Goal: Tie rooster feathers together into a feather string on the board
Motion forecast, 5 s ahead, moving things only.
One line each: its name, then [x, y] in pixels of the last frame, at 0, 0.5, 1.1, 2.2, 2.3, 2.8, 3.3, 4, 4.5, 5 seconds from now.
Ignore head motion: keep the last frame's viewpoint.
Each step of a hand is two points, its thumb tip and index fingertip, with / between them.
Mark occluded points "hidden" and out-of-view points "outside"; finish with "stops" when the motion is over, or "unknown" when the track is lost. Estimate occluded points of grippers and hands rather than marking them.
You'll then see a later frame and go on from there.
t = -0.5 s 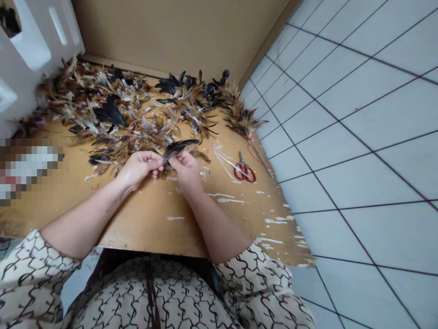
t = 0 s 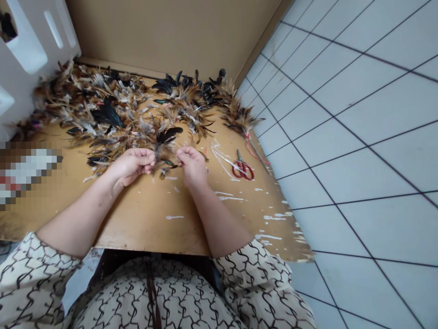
bunch of dark and brown rooster feathers: [166, 138] [165, 139] [172, 156] [162, 134] [161, 134] [169, 144] [167, 140] [177, 152] [186, 140] [184, 140]
left hand: [160, 160]/[152, 161] [157, 156]/[152, 157] [158, 161]/[157, 163] [157, 152]/[151, 153] [157, 153]/[152, 154] [167, 160]/[160, 163] [166, 157]/[158, 159] [159, 159]/[166, 154] [152, 153]/[157, 154] [153, 157]/[158, 155]
right hand: [175, 150]/[178, 152] [171, 168]/[167, 171] [163, 163]/[163, 168] [169, 168]/[166, 171] [167, 164]/[167, 165] [159, 156]/[165, 159] [158, 156]/[163, 160] [159, 154]/[161, 161] [172, 149]/[176, 153] [171, 150]/[174, 156]

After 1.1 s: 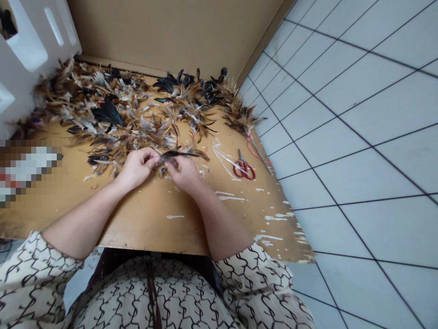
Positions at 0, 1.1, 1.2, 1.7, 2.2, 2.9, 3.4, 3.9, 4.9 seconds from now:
bunch of dark and brown rooster feathers: [173, 155] [163, 133] [162, 133] [170, 143] [168, 139] [178, 151] [187, 140] [185, 139] [183, 136]
left hand: [158, 160]/[158, 163] [158, 151]/[151, 153] [158, 152]/[153, 153] [168, 159]/[161, 162] [167, 156]/[159, 158] [160, 158]/[167, 153] [153, 153]/[157, 153] [154, 156]/[159, 154] [155, 151]/[152, 153]
right hand: [164, 162]/[164, 168] [169, 167]/[166, 171] [168, 163]/[168, 164] [160, 155]/[166, 158] [159, 155]/[164, 159] [160, 153]/[162, 161] [173, 148]/[177, 153] [172, 149]/[175, 155] [171, 148]/[173, 156]

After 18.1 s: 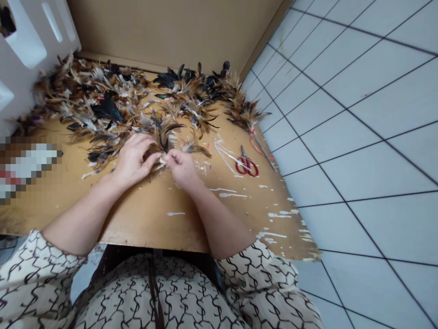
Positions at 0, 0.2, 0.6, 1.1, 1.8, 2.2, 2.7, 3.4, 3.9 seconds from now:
bunch of dark and brown rooster feathers: [163, 136] [179, 131] [175, 130] [165, 136] [167, 134] [167, 133] [178, 130] [167, 138] [166, 137]
left hand: [158, 151]/[157, 150] [160, 149]/[159, 154] [169, 160]/[165, 161] [165, 152]/[155, 158] [152, 141]/[143, 132] [153, 144]/[151, 149] [140, 137]/[140, 141] [172, 155]/[161, 155] [172, 161]/[163, 158]
right hand: [163, 155]/[170, 164] [173, 146]/[178, 156] [169, 146]/[176, 159] [160, 153]/[161, 163] [164, 149]/[168, 161] [167, 152]/[173, 162] [171, 145]/[173, 154] [159, 150]/[162, 161] [161, 147]/[168, 158]

